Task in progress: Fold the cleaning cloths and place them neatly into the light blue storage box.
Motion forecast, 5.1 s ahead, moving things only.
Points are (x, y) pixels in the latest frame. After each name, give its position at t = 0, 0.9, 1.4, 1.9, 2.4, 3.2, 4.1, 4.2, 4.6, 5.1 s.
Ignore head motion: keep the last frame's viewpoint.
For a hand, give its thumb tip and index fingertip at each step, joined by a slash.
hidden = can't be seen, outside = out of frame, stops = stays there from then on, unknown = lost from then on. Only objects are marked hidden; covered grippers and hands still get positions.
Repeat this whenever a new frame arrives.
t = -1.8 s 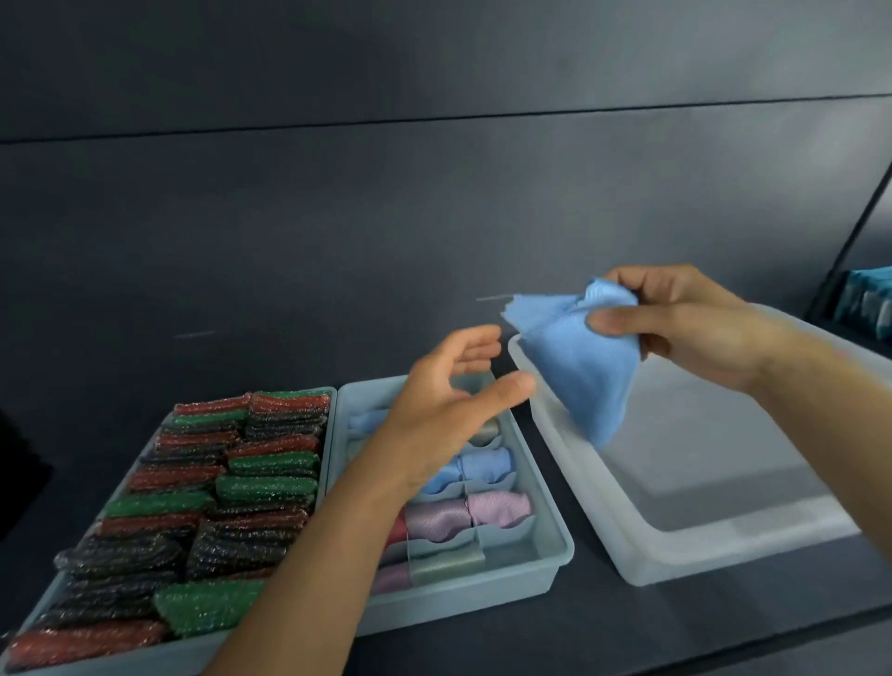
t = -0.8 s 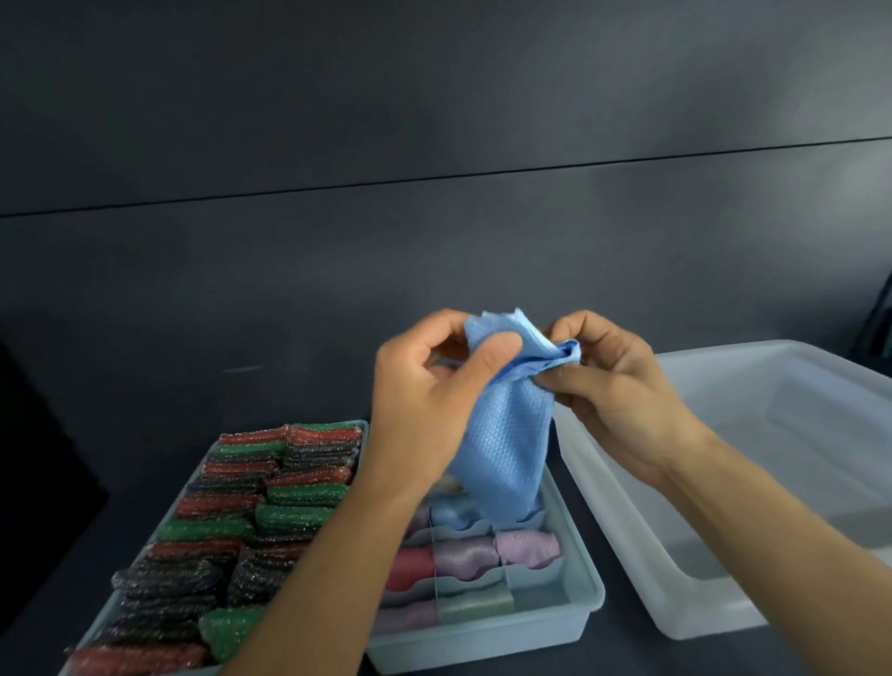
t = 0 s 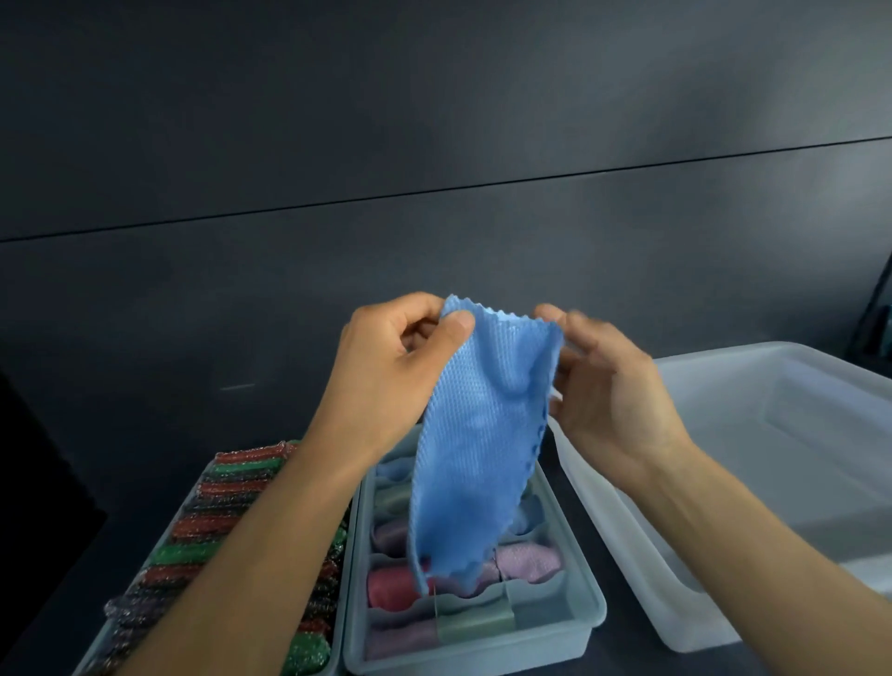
blue cleaning cloth: (481, 435) (530, 431) (492, 426) (466, 402) (517, 384) (491, 453) (509, 439) (508, 441) (504, 439) (530, 551)
left hand: (466, 316)/(467, 340) (483, 359)/(468, 363) (496, 303)/(500, 337) (467, 327)/(485, 309) (546, 404)/(545, 398) (483, 407)/(504, 412) (454, 379)/(500, 394) (498, 410)/(518, 419) (493, 430)/(494, 415) (527, 573)/(527, 523)
right hand: (552, 323)/(534, 326) (543, 329)/(539, 352) (499, 324)/(502, 362) (522, 319)/(532, 281) (503, 306)/(501, 286) (517, 477)/(475, 438) (546, 414)/(515, 429) (545, 417)/(504, 428) (520, 432)/(500, 412) (543, 544)/(522, 502)

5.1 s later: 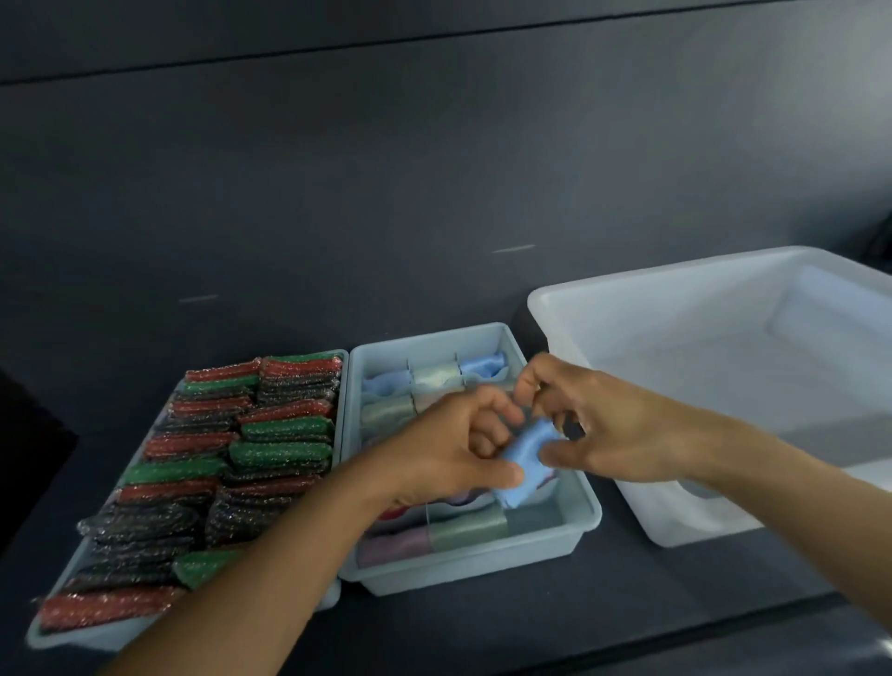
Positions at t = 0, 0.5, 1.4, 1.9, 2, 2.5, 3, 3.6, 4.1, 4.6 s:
blue cleaning cloth: (528, 461) (551, 507) (532, 519) stops
left hand: (522, 482)/(522, 434) (528, 499)/(544, 500) (412, 539)/(386, 516) (413, 534)/(400, 528) (417, 488)/(415, 480) (396, 459)/(375, 443) (401, 394)/(400, 401) (385, 373)/(382, 373) (212, 441)/(221, 396) (231, 395)/(245, 374)
right hand: (541, 454)/(520, 413) (544, 379)/(533, 322) (527, 501)/(546, 490) (534, 517)/(543, 520) (520, 494)/(535, 495) (495, 429)/(497, 429) (488, 364)/(486, 371) (470, 355)/(464, 350) (342, 362)/(339, 365) (287, 366)/(268, 366)

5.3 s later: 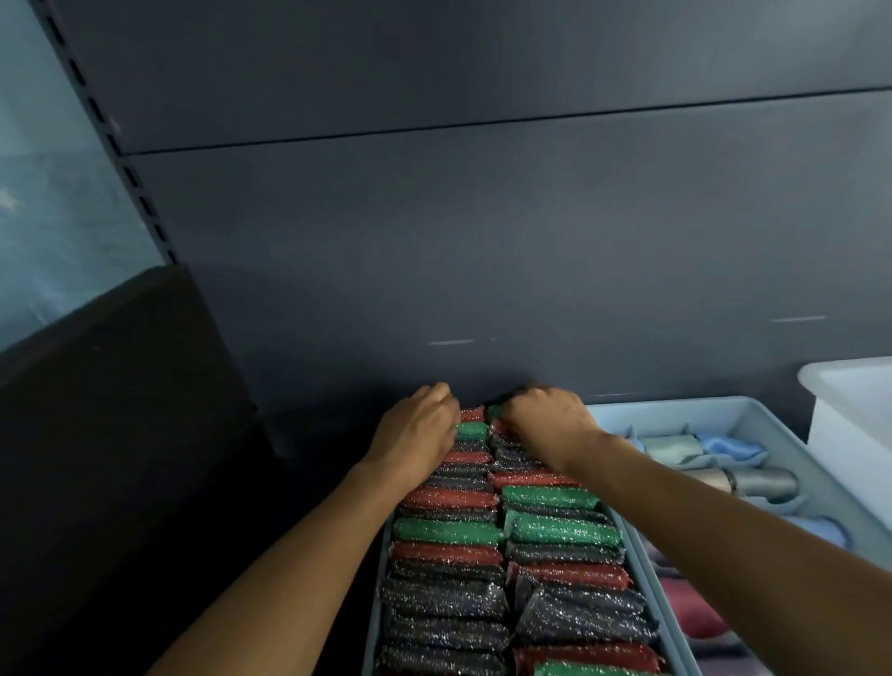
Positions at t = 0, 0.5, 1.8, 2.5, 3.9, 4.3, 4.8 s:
left hand: (460, 421)/(459, 417) (470, 434)/(466, 396) (472, 602)/(481, 563) (480, 610)/(487, 597) (498, 636)/(519, 584) outside (457, 653)/(453, 560)
right hand: (528, 418)/(508, 419) (501, 436)/(500, 400) (530, 566)/(503, 529) (535, 600)/(521, 615) (563, 620)/(540, 592) outside outside

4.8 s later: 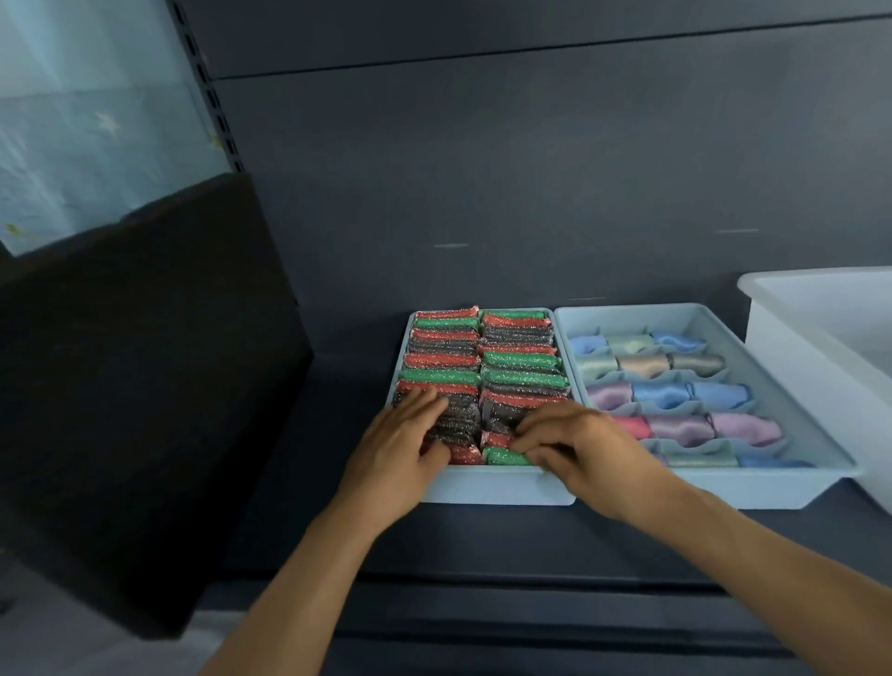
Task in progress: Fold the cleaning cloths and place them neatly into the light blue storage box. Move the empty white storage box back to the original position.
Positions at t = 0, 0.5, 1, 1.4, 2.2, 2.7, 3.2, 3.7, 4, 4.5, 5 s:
white plastic storage box: (832, 362) (832, 362) (832, 362) (832, 362) (832, 362) (832, 362) (832, 362) (832, 362) (832, 362) outside outside
left hand: (446, 431)/(447, 379) (473, 424)/(465, 375) (478, 425)/(473, 377) (483, 402)/(471, 358) (464, 343)/(472, 336) (479, 346)/(473, 319) (596, 466)/(573, 418) (645, 470)/(620, 438) (709, 480)/(637, 423) outside outside
right hand: (529, 451)/(511, 448) (506, 444)/(486, 397) (499, 409)/(516, 360) (494, 383)/(514, 339) (544, 344)/(535, 353) (492, 346)/(502, 320) (603, 416)/(591, 427) (855, 403)/(889, 349) outside outside outside

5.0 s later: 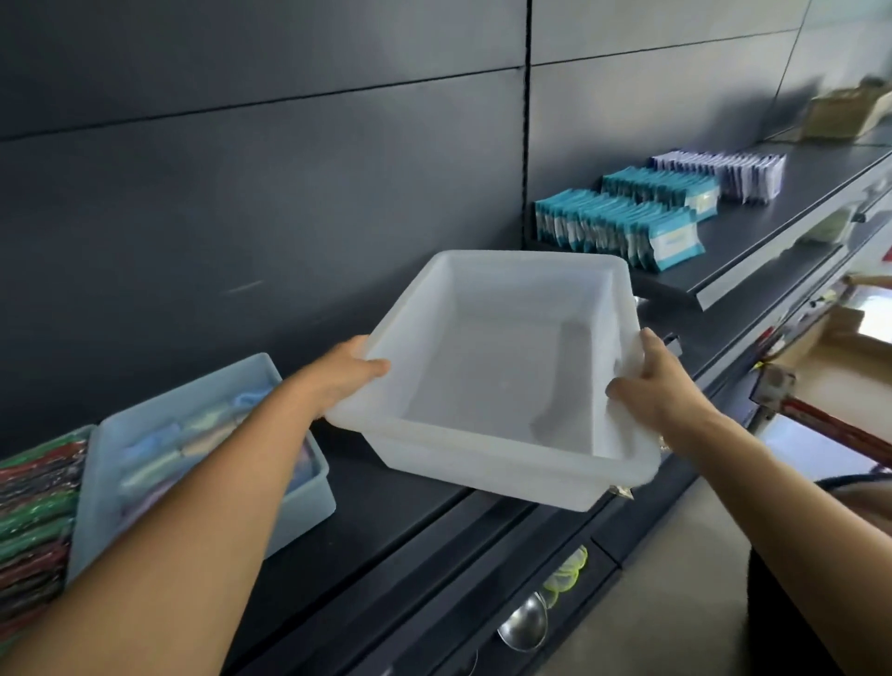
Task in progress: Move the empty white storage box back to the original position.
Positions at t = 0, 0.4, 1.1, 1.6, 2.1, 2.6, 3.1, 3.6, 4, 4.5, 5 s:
white plastic storage box: (502, 374) (522, 382) (599, 567) outside outside hidden hidden hidden hidden hidden hidden
left hand: (387, 364)/(385, 348) (397, 396)/(397, 356) (403, 634)/(409, 554) outside outside outside unknown
right hand: (614, 390)/(628, 339) (645, 416)/(659, 369) outside outside unknown

